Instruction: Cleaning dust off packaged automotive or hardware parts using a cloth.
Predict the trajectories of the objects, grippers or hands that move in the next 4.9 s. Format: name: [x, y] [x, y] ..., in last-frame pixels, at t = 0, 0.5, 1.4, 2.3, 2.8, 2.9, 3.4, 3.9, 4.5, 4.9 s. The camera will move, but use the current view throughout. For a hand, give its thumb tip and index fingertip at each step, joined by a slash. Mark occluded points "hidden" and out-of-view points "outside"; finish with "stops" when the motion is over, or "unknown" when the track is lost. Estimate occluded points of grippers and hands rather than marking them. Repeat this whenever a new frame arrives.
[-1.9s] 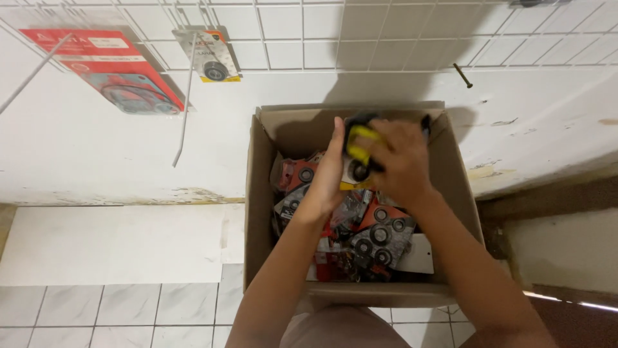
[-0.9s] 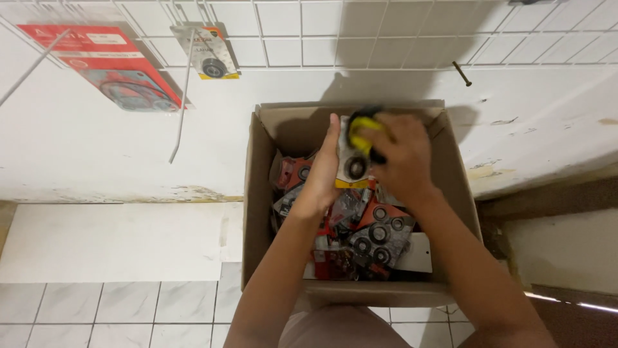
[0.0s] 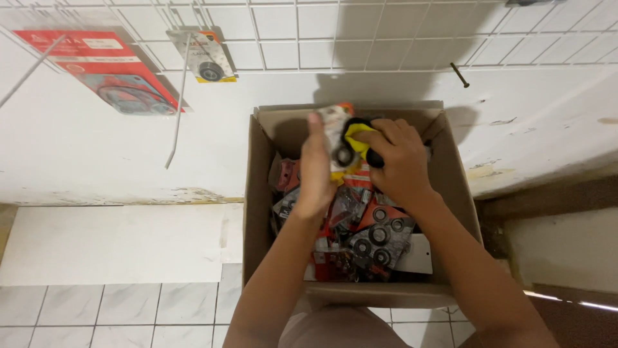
left hand: [312, 111]/[340, 118] [291, 113]/[333, 107] [347, 117]/[358, 124] [338, 116]/[360, 132] [354, 116]/[360, 121] [348, 125]/[374, 134] [354, 125]/[355, 123] [357, 110]/[353, 129] [338, 124]/[339, 112] [355, 123]/[374, 128]
right hand: [378, 151]/[358, 136] [352, 175]/[344, 161] [372, 147]/[366, 128] [342, 184]/[343, 171] [373, 139]/[378, 123] [377, 145]/[382, 130] [358, 159]/[359, 141] [387, 132]/[389, 123] [341, 157]/[355, 141] [375, 127]/[388, 98]

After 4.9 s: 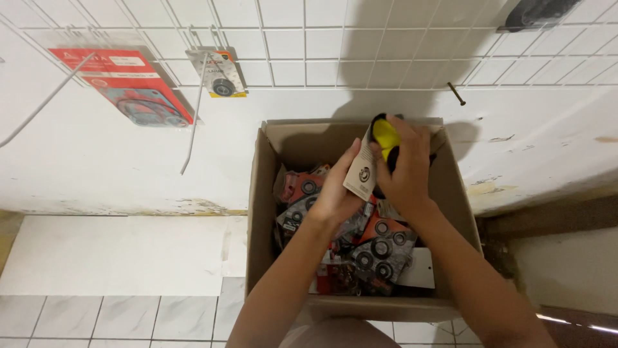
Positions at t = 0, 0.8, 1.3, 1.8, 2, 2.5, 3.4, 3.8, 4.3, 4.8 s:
left hand: [356, 138]/[374, 143] [351, 136]/[371, 150] [323, 133]/[342, 133] [350, 146]/[351, 131] [353, 164]/[344, 121] [362, 167]/[349, 117] [346, 139]/[339, 119] [354, 152]/[334, 107] [322, 163]/[315, 125] [321, 134]/[345, 136]
right hand: [375, 143]/[387, 115] [363, 154]/[372, 138] [354, 161]/[378, 129] [370, 142]/[382, 132] [384, 135]/[384, 126] [403, 138]/[400, 122] [366, 170]/[359, 152] [364, 170]/[368, 138] [334, 214]/[317, 169] [337, 202]/[341, 150]

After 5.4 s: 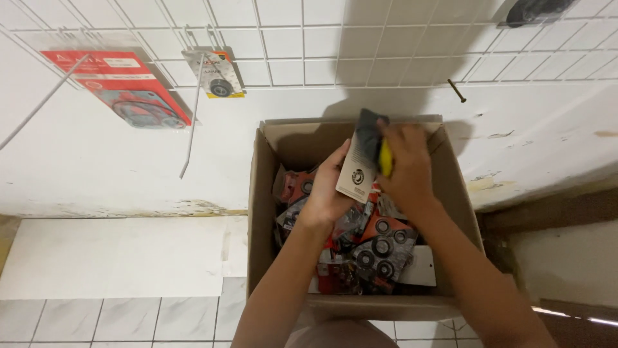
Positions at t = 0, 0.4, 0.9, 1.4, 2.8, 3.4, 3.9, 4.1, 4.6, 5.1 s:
left hand: [346, 142]/[365, 144] [342, 140]/[361, 140] [333, 131]/[354, 133] [323, 133]/[348, 140] [326, 132]/[346, 136] [335, 131]/[333, 113] [329, 130]/[325, 123] [307, 125]/[307, 111] [326, 135]/[359, 131] [318, 123]/[349, 130]
right hand: [374, 165]/[379, 121] [372, 157]/[373, 121] [351, 190]/[365, 147] [336, 200]/[336, 171] [344, 190]/[358, 142] [354, 176]/[359, 134] [349, 152]/[360, 157] [392, 138]/[386, 133] [381, 166]/[364, 120] [369, 174]/[334, 170]

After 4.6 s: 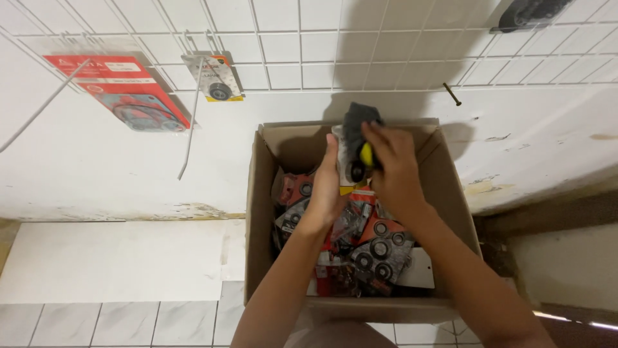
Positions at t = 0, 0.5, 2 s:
left hand: [327, 139]/[359, 136] [319, 128]/[350, 134] [327, 135]/[331, 121]
right hand: [380, 170]/[364, 124] [369, 178]/[334, 173] [375, 152]/[383, 129]

